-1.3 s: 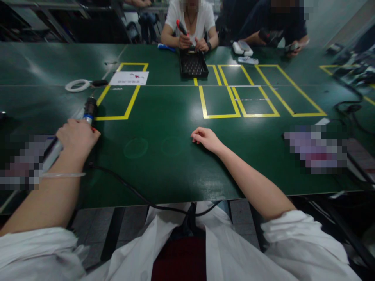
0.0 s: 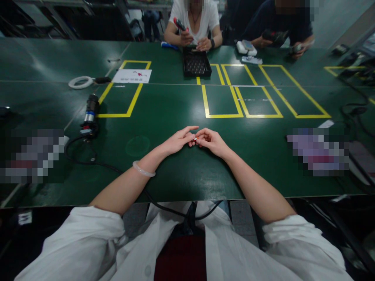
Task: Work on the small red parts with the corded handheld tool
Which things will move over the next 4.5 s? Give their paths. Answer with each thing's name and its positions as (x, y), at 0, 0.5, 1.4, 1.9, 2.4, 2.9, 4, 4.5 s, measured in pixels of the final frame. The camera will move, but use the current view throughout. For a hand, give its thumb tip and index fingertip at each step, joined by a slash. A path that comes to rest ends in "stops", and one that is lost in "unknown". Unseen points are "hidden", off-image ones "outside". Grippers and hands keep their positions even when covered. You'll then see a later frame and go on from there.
left hand: (196, 136)/(199, 129) (195, 134)/(196, 136) stops

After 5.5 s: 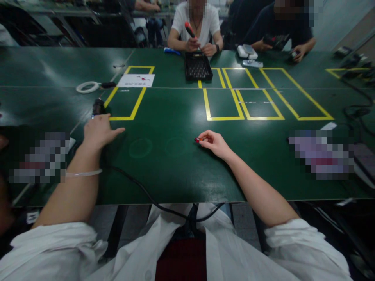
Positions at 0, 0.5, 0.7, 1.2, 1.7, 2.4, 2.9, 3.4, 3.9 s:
corded electric screwdriver: (98, 111) (98, 118) (101, 118) (167, 119) (200, 124) (199, 123) (198, 123) (145, 117) (109, 111)
left hand: (125, 129)/(111, 118) (103, 137)/(94, 129) (111, 137)/(100, 129) (171, 140)/(166, 126) (196, 148)/(197, 131) (201, 142)/(197, 130) (196, 140)/(193, 125) (150, 132)/(140, 121) (117, 125)/(102, 119)

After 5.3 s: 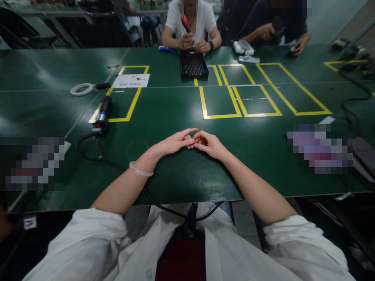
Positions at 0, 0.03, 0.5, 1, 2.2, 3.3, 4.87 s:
left hand: (196, 141)/(199, 131) (195, 140)/(199, 131) (196, 141)/(194, 142) (196, 143)/(194, 141) (194, 144)/(192, 140) (195, 142)/(193, 138) (118, 131)/(107, 124)

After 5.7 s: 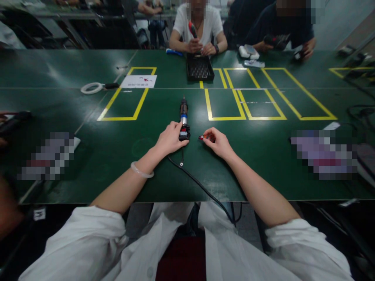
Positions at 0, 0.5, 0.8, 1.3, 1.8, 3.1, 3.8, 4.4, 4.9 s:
corded electric screwdriver: (184, 119) (201, 124) (201, 124) (202, 124) (201, 123) (110, 112) stops
small red part: (201, 138) (202, 139) (202, 138) (202, 139) (200, 139) (111, 126) (180, 137) (200, 141) (200, 143)
left hand: (188, 142)/(185, 125) (200, 150)/(200, 131) (200, 150)/(199, 131) (202, 149)/(199, 131) (204, 140)/(197, 126) (117, 126)/(103, 121) (185, 129)/(187, 129) (199, 138)/(198, 143) (201, 141)/(199, 145)
right hand: (203, 140)/(205, 137) (205, 141)/(206, 139) (205, 140)/(204, 138) (205, 138)/(205, 141) (206, 138)/(205, 140) (201, 143)/(200, 144) stops

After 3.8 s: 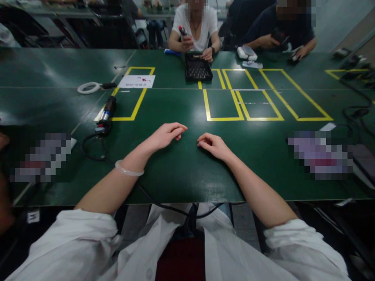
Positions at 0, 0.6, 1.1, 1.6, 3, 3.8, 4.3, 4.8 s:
small red part: (178, 137) (199, 142) (198, 143) stops
left hand: (183, 130)/(185, 129) (197, 139)/(197, 143) (200, 142)/(198, 145) (198, 146)/(197, 143) (198, 146)/(196, 141) (190, 137)/(191, 134) (120, 128)/(101, 114) (120, 133)/(109, 123)

